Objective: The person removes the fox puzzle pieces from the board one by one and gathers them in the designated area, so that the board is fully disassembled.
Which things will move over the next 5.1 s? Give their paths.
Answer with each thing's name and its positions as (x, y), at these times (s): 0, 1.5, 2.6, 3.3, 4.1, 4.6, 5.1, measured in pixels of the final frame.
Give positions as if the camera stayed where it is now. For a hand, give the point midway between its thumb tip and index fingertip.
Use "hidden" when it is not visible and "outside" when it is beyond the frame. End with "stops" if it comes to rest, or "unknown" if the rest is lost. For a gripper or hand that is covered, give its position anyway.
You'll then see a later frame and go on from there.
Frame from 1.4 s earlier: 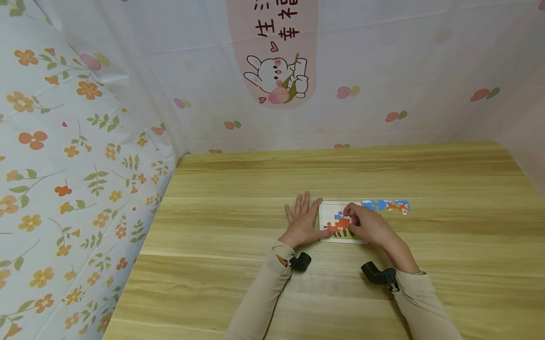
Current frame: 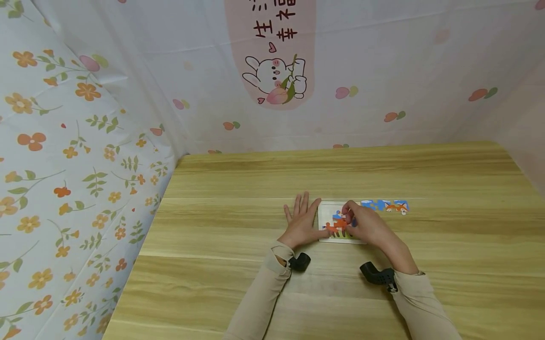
orange and blue fox body puzzle piece: (340, 220) (378, 214) (390, 218) (389, 219) (388, 220) stops
right hand: (349, 222) (387, 214) (398, 221) (396, 223) (397, 223) (398, 219) (385, 219)

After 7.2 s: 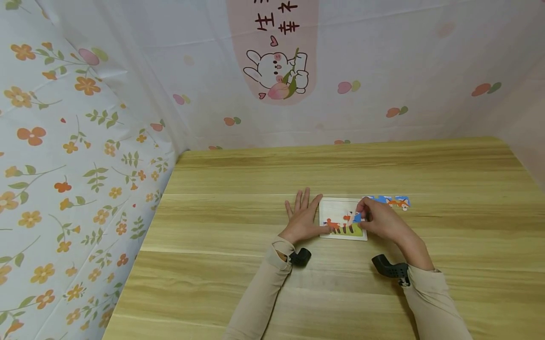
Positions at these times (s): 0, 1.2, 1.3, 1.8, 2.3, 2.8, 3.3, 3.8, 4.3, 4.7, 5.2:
blue and white fox chest puzzle piece: (354, 217) (357, 216) (360, 215) (375, 213) (384, 212) (396, 212) (406, 214) (411, 218) stops
right hand: (363, 219) (366, 218) (368, 218) (382, 215) (391, 214) (404, 214) (414, 215) (417, 220) (416, 220) (418, 218) (413, 209)

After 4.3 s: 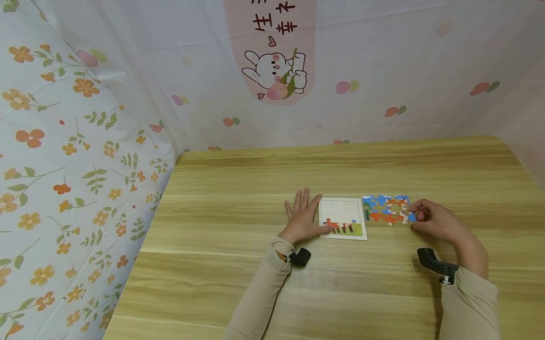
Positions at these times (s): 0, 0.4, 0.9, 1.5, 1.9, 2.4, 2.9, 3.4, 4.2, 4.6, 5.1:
right hand: (415, 219) (417, 218) (412, 208) (351, 221) (338, 226) stops

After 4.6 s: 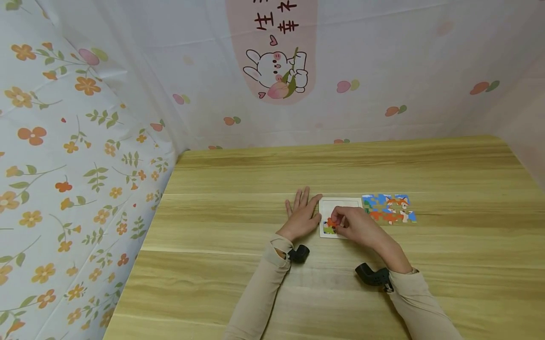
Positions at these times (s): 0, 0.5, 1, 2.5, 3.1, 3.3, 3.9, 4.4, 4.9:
orange and green corner puzzle piece: (330, 226) (330, 225) (340, 215) (376, 230) stops
right hand: (338, 228) (337, 227) (348, 217) (385, 230) (384, 231) (385, 232) (384, 230) (382, 225) (361, 226)

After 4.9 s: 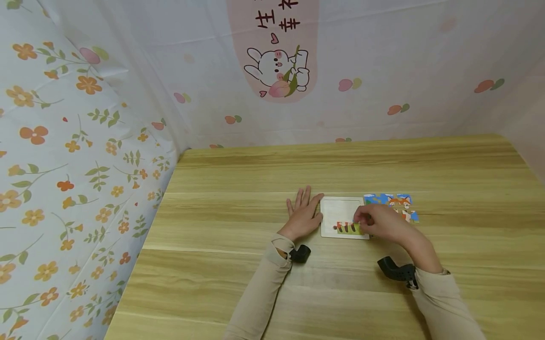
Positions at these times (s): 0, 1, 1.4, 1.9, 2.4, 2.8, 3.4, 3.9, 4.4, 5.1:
green puzzle piece with fox legs: (345, 227) (345, 227) (345, 227) (345, 227) (344, 226) (344, 226) (354, 222) (375, 219) (384, 219) (393, 227)
right hand: (363, 225) (355, 229) (356, 227) (357, 228) (356, 228) (356, 229) (366, 224) (386, 222) (396, 221) (406, 228)

